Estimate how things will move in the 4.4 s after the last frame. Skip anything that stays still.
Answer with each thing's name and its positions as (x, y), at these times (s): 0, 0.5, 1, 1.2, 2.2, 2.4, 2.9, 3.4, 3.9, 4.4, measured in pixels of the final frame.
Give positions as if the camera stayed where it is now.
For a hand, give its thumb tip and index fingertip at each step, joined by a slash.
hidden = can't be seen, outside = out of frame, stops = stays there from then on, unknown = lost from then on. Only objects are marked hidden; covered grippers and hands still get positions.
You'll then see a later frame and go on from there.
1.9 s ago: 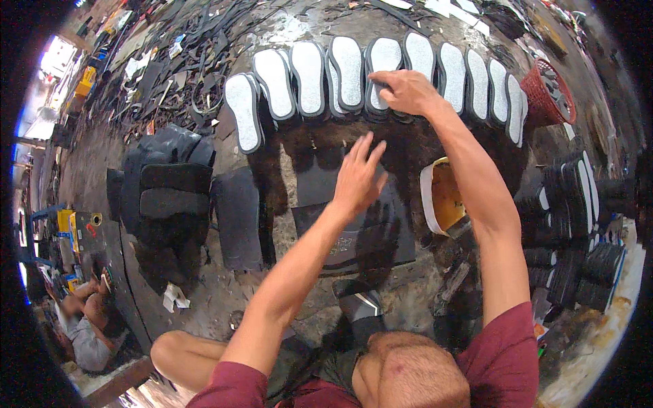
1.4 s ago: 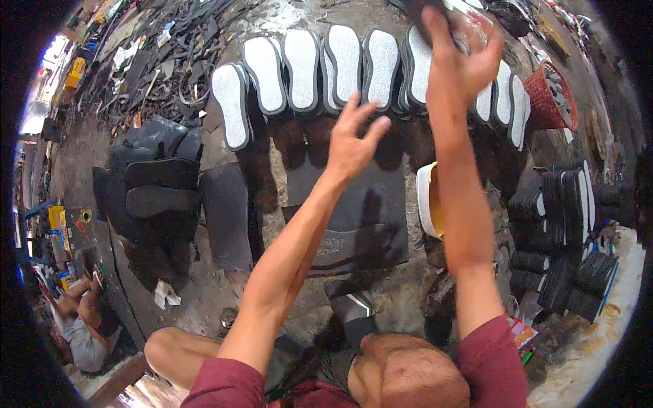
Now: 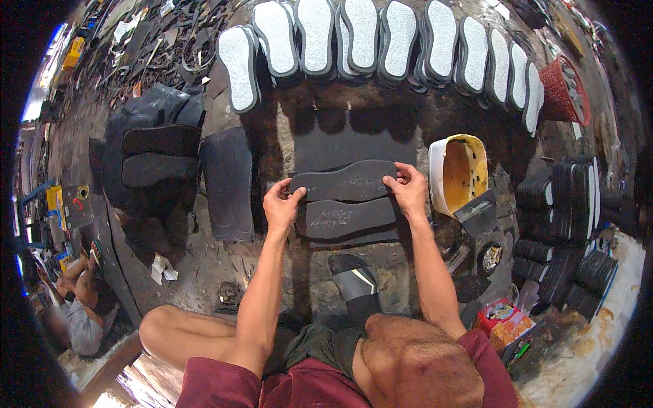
black rubber sheet: (345, 204) (338, 211) (333, 264) (332, 267) (165, 156) (114, 179) stops
black sole with white foam: (344, 182) (339, 189) (320, 203) (306, 213) hidden hidden hidden hidden hidden hidden
black rubber sheet: (228, 184) (228, 184) (228, 184) (228, 184) (228, 184) (228, 184) (221, 181) (336, 169) (355, 194) (361, 195)
black sole with white foam: (441, 39) (441, 39) (441, 39) (441, 39) (441, 39) (441, 39) (441, 39) (441, 39) (441, 39) (449, 11)
left hand: (304, 188)/(290, 178) (268, 174)/(279, 175) (279, 203)/(303, 180) (329, 248)/(308, 199) (118, 227)/(128, 211) (188, 209)/(191, 214) (229, 214)/(224, 213) (300, 245)/(274, 230) (317, 223)/(303, 207) (367, 231)/(354, 209)
right hand: (383, 178)/(394, 164) (384, 205)/(393, 190) (336, 224)/(342, 194) (345, 228)/(361, 212) (407, 167)/(423, 137) (379, 191)/(389, 167) (333, 211)/(333, 192) (368, 179)/(375, 180) (428, 90)/(434, 65) (463, 26)/(464, 13)

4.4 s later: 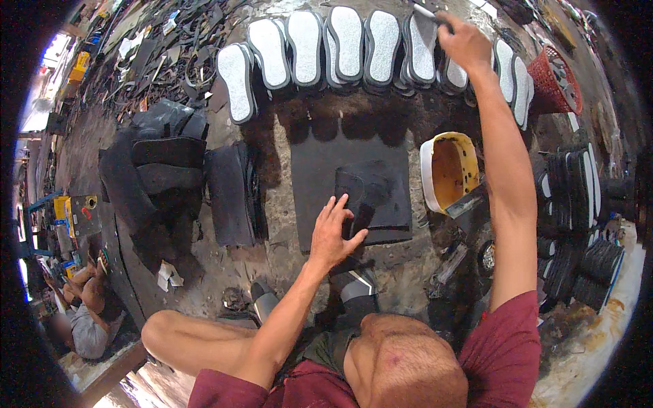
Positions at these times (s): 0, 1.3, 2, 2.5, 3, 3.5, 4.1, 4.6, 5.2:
black rubber sheet: (357, 199) (353, 218) (353, 218) (359, 177) (329, 161) (327, 184) (349, 216) stops
black sole with white foam: (426, 14) (351, 189) (351, 185) (375, 188) (350, 180) (324, 171) (338, 192) (350, 222) (352, 231)
black sole with white foam: (422, 49) (422, 49) (422, 49) (422, 49) (422, 49) (422, 49) (421, 42) (434, 21) (389, 153)
left hand: (363, 232)/(349, 212) (304, 198)/(297, 191) (309, 194)/(301, 181) (344, 245)/(333, 204) (314, 237)/(314, 222) (357, 258)/(340, 218) (330, 219)/(339, 197) (346, 242)/(351, 216) (354, 207)/(345, 190)
right hand: (443, 28)/(443, 15) (395, 188)/(403, 177) (393, 183)/(400, 173) (349, 207)/(360, 190) (356, 219)/(363, 170) (355, 220)/(360, 196) (431, 82)/(408, 60) (446, 25)/(445, 12) (359, 193)/(360, 175)

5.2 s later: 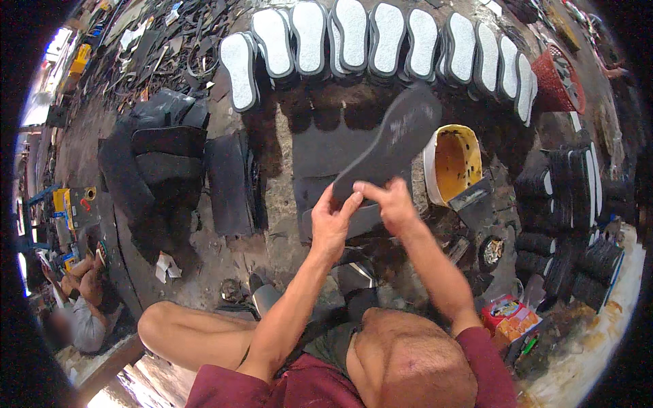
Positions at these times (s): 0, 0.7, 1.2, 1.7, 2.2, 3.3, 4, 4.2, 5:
black rubber sheet: (321, 194) (321, 194) (321, 194) (312, 247) (324, 248) (200, 154) (123, 150) stops
black sole with white foam: (393, 143) (348, 186) (347, 187) (335, 187) (308, 187) hidden hidden hidden hidden
black rubber sheet: (231, 184) (231, 184) (231, 184) (231, 184) (231, 184) (231, 184) (227, 188) (210, 188) (354, 189)
left hand: (356, 197)/(347, 180) (309, 193)/(297, 183) (308, 192)/(297, 183) (230, 155)/(254, 169) (324, 236)/(318, 209) (139, 191)/(150, 185) (223, 210)/(219, 209) (252, 212)/(254, 208) (334, 224)/(329, 209)
right hand: (361, 183)/(363, 165) (387, 184)/(398, 168) (388, 186)/(407, 172) (347, 249)/(338, 205) (335, 209)/(342, 188) (412, 158)/(426, 130) (356, 200)/(359, 183) (323, 205)/(325, 187) (412, 170)/(421, 159)

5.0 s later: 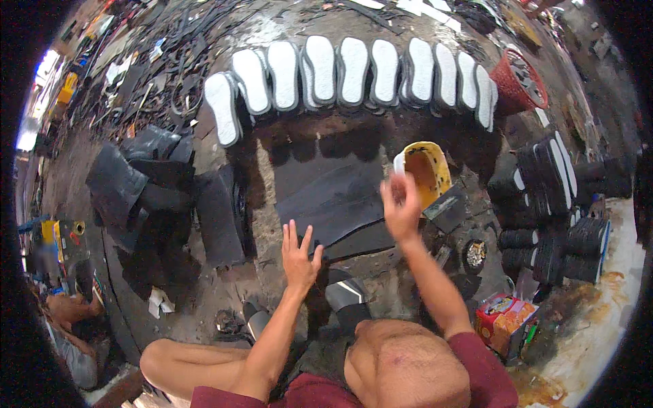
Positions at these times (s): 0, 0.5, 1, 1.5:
black rubber sheet: (332, 204) (364, 189) stops
left hand: (319, 248)/(313, 234) (310, 248)/(304, 236) (318, 240)/(315, 229) (413, 116)/(406, 99)
right hand: (385, 188)/(393, 178) (424, 91)/(409, 72) (426, 97)/(408, 83) (425, 97)/(412, 86)

